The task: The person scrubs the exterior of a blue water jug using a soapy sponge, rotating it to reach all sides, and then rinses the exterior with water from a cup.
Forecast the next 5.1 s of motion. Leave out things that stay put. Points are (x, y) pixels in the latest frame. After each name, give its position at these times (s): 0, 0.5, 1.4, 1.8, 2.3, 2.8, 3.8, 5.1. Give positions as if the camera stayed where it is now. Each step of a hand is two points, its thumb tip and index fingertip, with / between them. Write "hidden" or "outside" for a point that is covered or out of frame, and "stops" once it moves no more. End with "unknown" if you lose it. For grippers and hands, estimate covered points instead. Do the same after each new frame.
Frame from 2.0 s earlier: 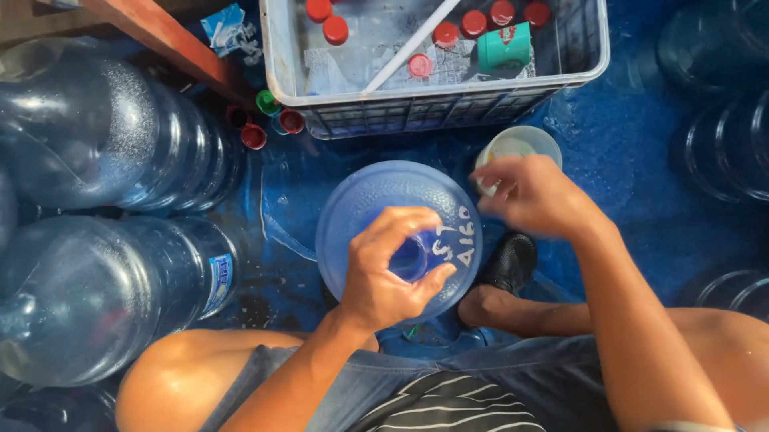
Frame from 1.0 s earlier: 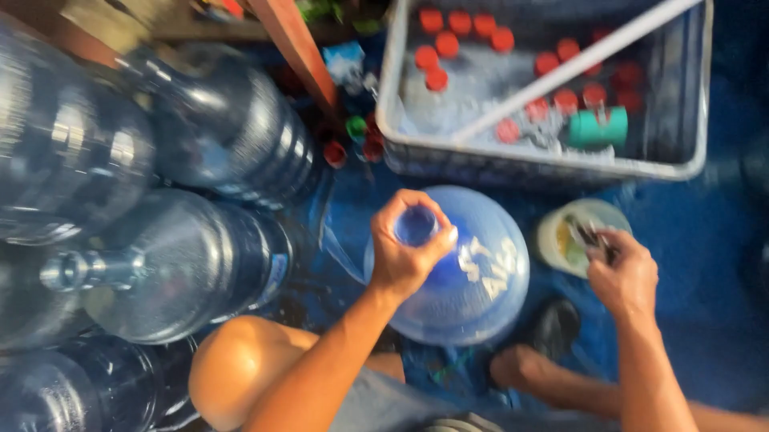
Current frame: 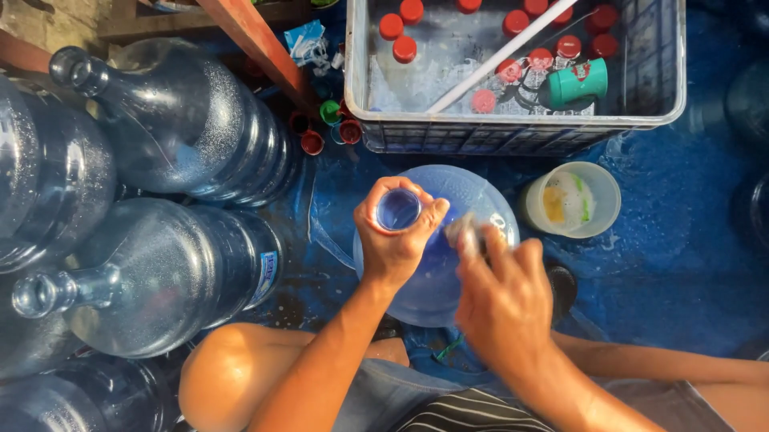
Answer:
blue water jug with white lettering: (433, 245) (439, 246) (426, 234) (430, 233) (428, 230) (428, 231) (437, 228) (437, 231)
small dark scrubbing pad: (463, 233) (459, 211) (489, 206) (464, 209) (450, 288) (496, 231) (563, 188) hidden
yellow sponge: (554, 203) (554, 203) (554, 203) (554, 203) (554, 203) (554, 203) (554, 203) (450, 216)
left hand: (445, 202)/(423, 199) (450, 215)/(433, 160) (415, 189)/(397, 180) (422, 185)/(410, 178) (408, 184)/(391, 179) (399, 182)/(386, 177) (393, 201)/(374, 189) (428, 207)/(427, 193)
right hand: (472, 257)/(462, 226) (456, 231)/(466, 201) (508, 232)/(495, 202) (492, 233)/(465, 200) (477, 305)/(446, 295) (511, 257)/(500, 236) (565, 197)/(567, 198) (471, 232)/(454, 192)

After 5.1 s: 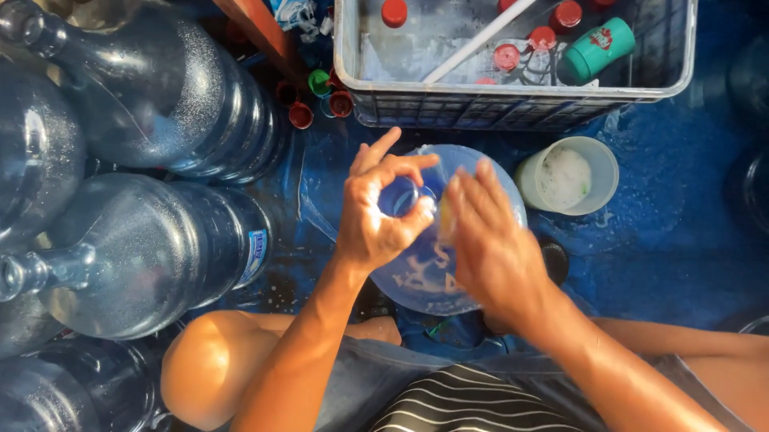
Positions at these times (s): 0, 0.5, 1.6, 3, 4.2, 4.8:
blue water jug with white lettering: (435, 228) (435, 221) (441, 211) (442, 224) (422, 245) (405, 234)
yellow sponge: (449, 214) hidden (458, 246) (507, 204) (460, 195) (439, 257)
left hand: (426, 203)/(425, 188) (426, 178)/(421, 173) (410, 162)/(405, 163) (458, 241)/(462, 219) (429, 263)/(419, 253) (397, 243)/(388, 232)
right hand: (470, 229)/(454, 187) (452, 204)/(449, 176) (449, 277)/(433, 249) (509, 242)/(492, 210) (458, 208)/(446, 161) (428, 312)/(408, 276)

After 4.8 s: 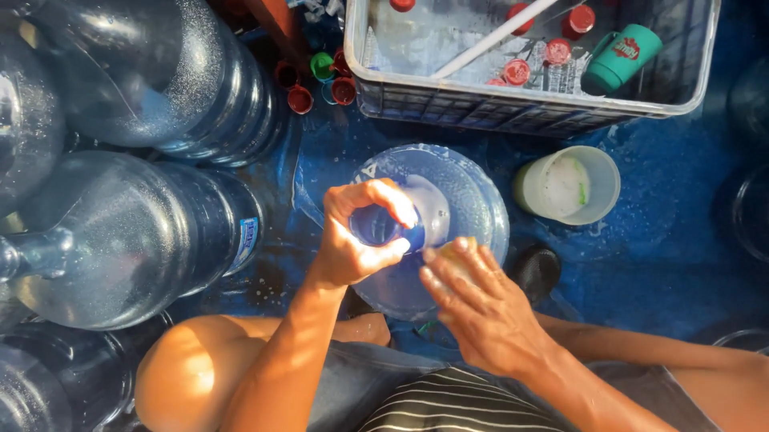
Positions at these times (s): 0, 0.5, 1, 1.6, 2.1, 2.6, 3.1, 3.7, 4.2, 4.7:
blue water jug with white lettering: (423, 230) (433, 234) (428, 214) (434, 217) (433, 206) (434, 205) (437, 194) (426, 218) (434, 192) (427, 208)
yellow sponge: (454, 254) (467, 236) (480, 217) (487, 223) (438, 237) (466, 180) (486, 134) (468, 184) (469, 235) (462, 174)
left hand: (413, 239)/(406, 227) (428, 237)/(422, 224) (368, 183)/(347, 163) (383, 160)/(356, 145) (349, 164)/(326, 150) (344, 164)/(322, 151) (370, 209)/(349, 181) (328, 174)/(302, 165) (305, 195)/(277, 168) (320, 156)/(289, 147)
right hand: (438, 310)/(420, 273) (439, 141)/(418, 142) (447, 251)/(440, 222) (465, 247)/(468, 219) (402, 264)/(390, 237) (453, 198)/(470, 156) (495, 132)/(479, 120) (460, 206)/(463, 169) (461, 250)/(476, 211) (461, 190)/(460, 155)

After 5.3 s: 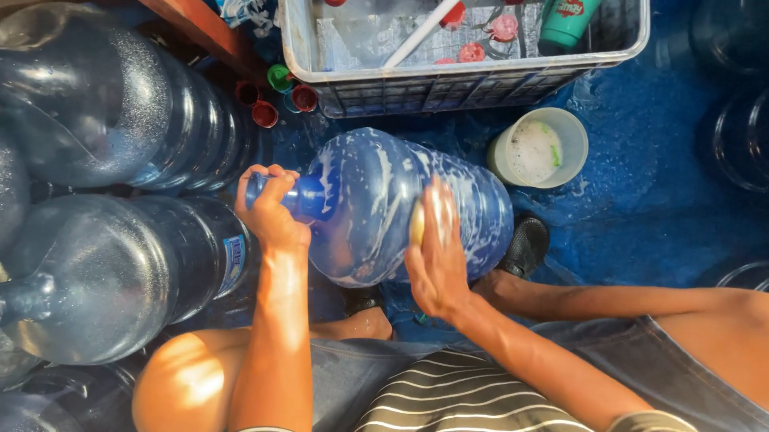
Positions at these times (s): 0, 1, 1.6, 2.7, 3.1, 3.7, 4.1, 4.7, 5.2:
blue water jug with white lettering: (396, 209) (390, 211) (387, 209) (373, 224) (377, 225) (370, 214) (375, 206) (379, 205) (371, 211)
yellow sponge: (419, 222) (435, 266) hidden (396, 257) (404, 151) (419, 150) (356, 240) (450, 244) (440, 161)
left hand: (292, 180)/(265, 175) (303, 192)/(278, 172) (295, 202)/(269, 180) (279, 189)/(254, 186) (303, 186)/(280, 177) (294, 176)/(262, 171) (293, 169)/(265, 165) (307, 195)/(273, 180) (309, 224)/(280, 197)
right hand: (411, 243)/(423, 190) (454, 170)/(455, 140) (451, 184)/(445, 162) (389, 274)/(396, 231) (385, 147)/(385, 149) (412, 150)/(412, 152) (326, 265)/(308, 243) (443, 252)/(451, 220) (447, 161)/(426, 153)

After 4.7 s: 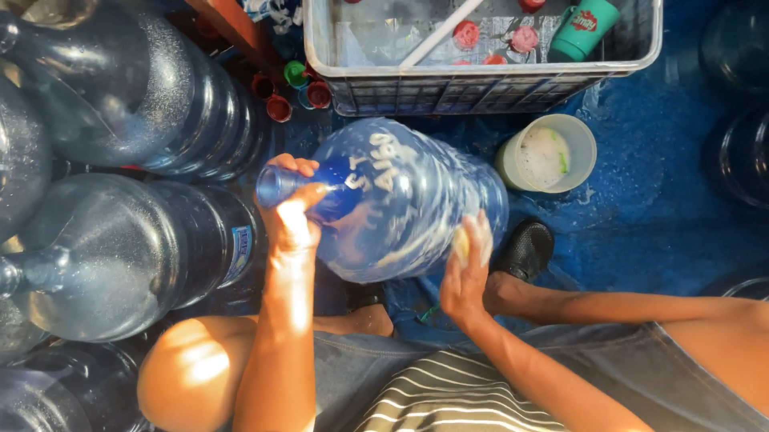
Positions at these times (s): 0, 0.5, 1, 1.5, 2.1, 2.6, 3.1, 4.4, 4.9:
blue water jug with white lettering: (396, 200) (389, 205) (380, 212) (386, 216) (389, 205) (379, 217) (385, 224) (362, 216) (364, 207)
yellow sponge: (464, 242) (456, 160) (469, 180) (454, 173) (442, 215) (465, 198) (460, 184) (448, 237) (416, 153)
left hand: (326, 187)/(294, 170) (328, 215)/(301, 187) (283, 165)/(253, 165) (308, 184)/(281, 173) (320, 207)/(287, 186) (314, 171)/(283, 167) (319, 230)/(291, 195) (259, 170)/(222, 197) (282, 196)/(244, 181)
right hand: (457, 250)/(466, 218) (465, 160)/(443, 152) (468, 183)/(461, 178) (443, 170)/(451, 166) (441, 227)/(434, 188) (462, 191)/(458, 186) (456, 178)/(452, 174) (436, 248)/(448, 220) (404, 162)/(401, 139)

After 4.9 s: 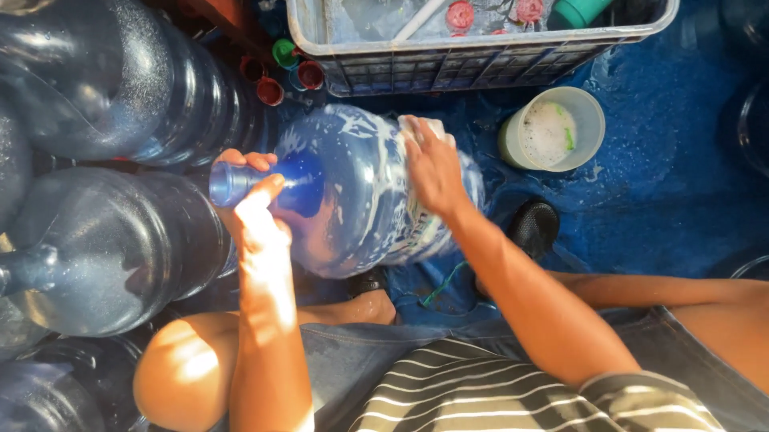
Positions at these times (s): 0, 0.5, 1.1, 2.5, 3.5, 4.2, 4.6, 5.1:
yellow sponge: (421, 132) (457, 141) (439, 165) (467, 197) (424, 197) (443, 180) (384, 100) (433, 240)
left hand: (280, 182)/(240, 167) (310, 218)/(277, 180) (310, 162)/(279, 154) (276, 174)/(253, 171) (265, 176)/(237, 168) (272, 154)/(245, 165) (310, 169)/(278, 167) (289, 177)/(261, 171)
right hand: (409, 142)/(404, 118) (447, 147)/(431, 135) (440, 174)/(426, 153) (462, 197)/(460, 174) (407, 204)/(418, 165) (431, 194)/(423, 161) (372, 98)/(363, 114) (421, 253)/(428, 217)

